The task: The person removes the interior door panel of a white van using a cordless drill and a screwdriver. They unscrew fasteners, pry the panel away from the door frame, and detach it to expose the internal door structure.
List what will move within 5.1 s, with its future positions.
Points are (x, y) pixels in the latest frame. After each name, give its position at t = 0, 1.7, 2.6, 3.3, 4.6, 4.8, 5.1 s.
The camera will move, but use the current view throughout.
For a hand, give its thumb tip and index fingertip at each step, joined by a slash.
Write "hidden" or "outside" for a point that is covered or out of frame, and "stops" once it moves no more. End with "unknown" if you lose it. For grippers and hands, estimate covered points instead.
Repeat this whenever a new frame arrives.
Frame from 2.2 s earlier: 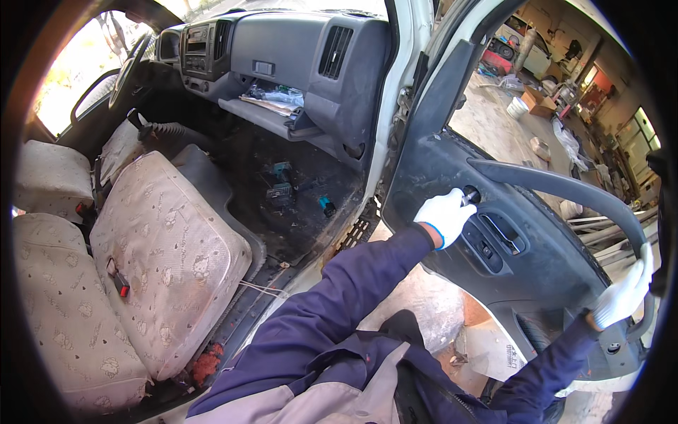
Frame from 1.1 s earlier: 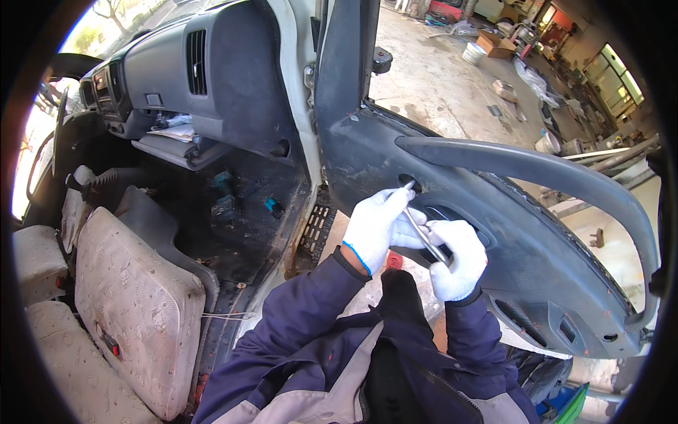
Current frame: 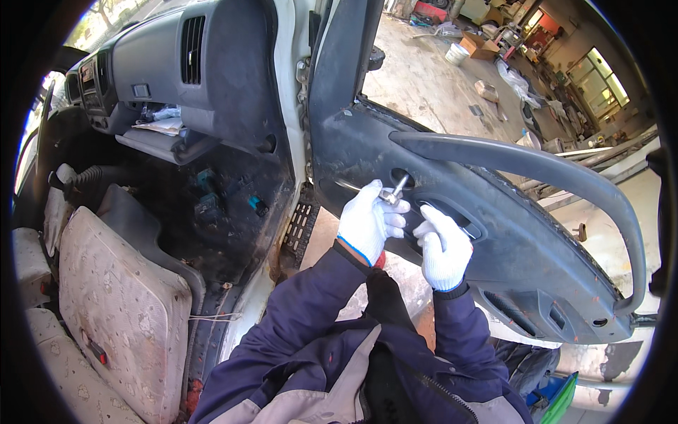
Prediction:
silver ratchet wrench with socket: (371, 191) (453, 235) (450, 241) stops
left hand: (372, 181)/(390, 194) (407, 184)/(407, 175) (413, 183)/(409, 177) (409, 184)/(409, 181) (410, 183)/(410, 179) (409, 184)/(407, 179) (409, 190)/(409, 182)
right hand: (427, 232)/(424, 209) (438, 237)/(431, 230) (436, 241)/(431, 233) (434, 244)/(430, 235) stops

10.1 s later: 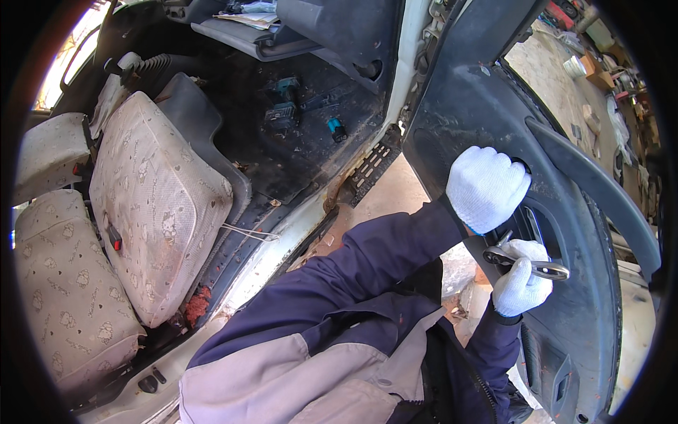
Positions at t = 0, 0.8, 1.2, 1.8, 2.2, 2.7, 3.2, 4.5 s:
silver ratchet wrench with socket: (527, 266) (528, 267) (528, 268) (527, 265) (525, 263) (525, 263) (526, 265) (516, 288)
left hand: (521, 180)/(519, 172) (521, 179)/(519, 171) (524, 179)/(521, 173) (522, 174)/(520, 170) (522, 177)/(520, 169) (520, 179)/(518, 178) (374, 149)/(374, 147) (285, 113)/(277, 110)
right hand: (518, 258)/(518, 245) (520, 259)/(517, 246) (521, 258)/(517, 246) (519, 256)/(518, 245) (516, 253)/(516, 243) (517, 253)/(516, 244) (518, 256)/(517, 246) (501, 278)/(506, 260)

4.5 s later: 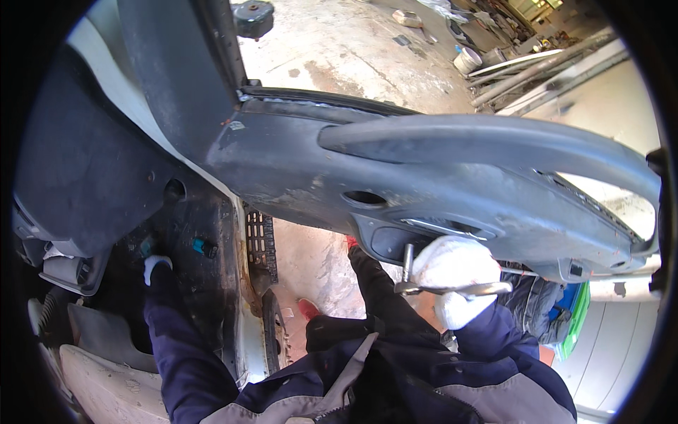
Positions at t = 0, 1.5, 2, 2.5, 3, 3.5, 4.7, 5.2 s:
silver ratchet wrench with socket: (453, 289) (579, 238) (569, 234) (568, 233) (569, 233) (569, 233) (570, 241) (571, 242)
teal cordless drill: (147, 247) (384, 355) (393, 313) (389, 302) (383, 314) (379, 301) (406, 315) (393, 308)
left hand: (162, 261)/(155, 263) (366, 330)/(356, 307) (375, 297)/(367, 283) (376, 291)/(369, 279) (377, 292)/(375, 272) (373, 289)/(372, 270) (387, 303)/(386, 282) (382, 305)/(380, 283)
right hand: (431, 292)/(422, 278) (586, 219)/(570, 219) (577, 215)/(563, 213) (576, 216)/(563, 211) (576, 216)/(562, 212) (576, 217)/(562, 214) (583, 223)/(564, 221) (585, 224)/(566, 219)

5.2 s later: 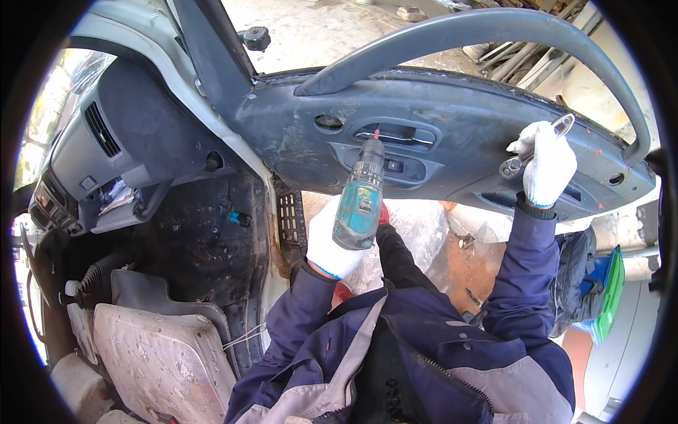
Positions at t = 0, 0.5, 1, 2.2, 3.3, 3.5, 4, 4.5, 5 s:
silver ratchet wrench with socket: (536, 146) (536, 146) hidden (513, 160) (505, 157) (500, 152) (493, 147) (481, 147) (476, 146)
teal cordless drill: (360, 202) (355, 204) (353, 206) (261, 219) (228, 250) stops
left hand: (370, 225)/(365, 204) (366, 226)/(361, 205) (366, 228)/(360, 206) (283, 237)/(268, 224) (308, 199)/(308, 181) (378, 155)/(373, 136) (381, 128)/(366, 127) (360, 123)/(356, 132) (363, 123)/(355, 128)

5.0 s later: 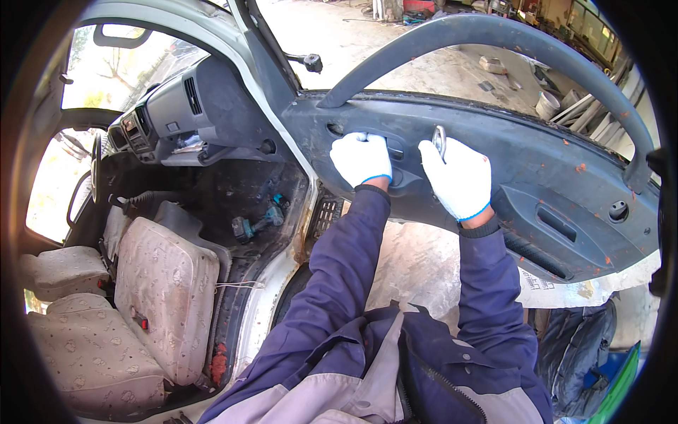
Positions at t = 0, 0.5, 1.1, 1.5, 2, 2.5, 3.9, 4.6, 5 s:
silver ratchet wrench with socket: (439, 157) (443, 158) (479, 172) (493, 184) (468, 173) (449, 168) (514, 291) (530, 324) (609, 214)
teal cordless drill: (261, 223) (261, 223) (261, 223) (261, 223) (264, 217) (271, 200) (483, 300) (545, 358) (581, 379)
left hand: (372, 137)/(367, 142) (343, 164)/(338, 166) (253, 217)/(255, 223) (264, 218)/(266, 219) (272, 226)/(265, 219) (274, 214)/(274, 211) (444, 309)/(475, 297) (501, 364)/(533, 336) (584, 249)/(615, 243)
right hand: (422, 149)/(430, 156) (428, 150)/(434, 158) (474, 152)/(467, 166) (499, 157)/(491, 177) (471, 147)/(462, 172) (436, 153)/(439, 159) (498, 296)/(520, 280) (504, 341)/(520, 329) (548, 363)/(564, 351)

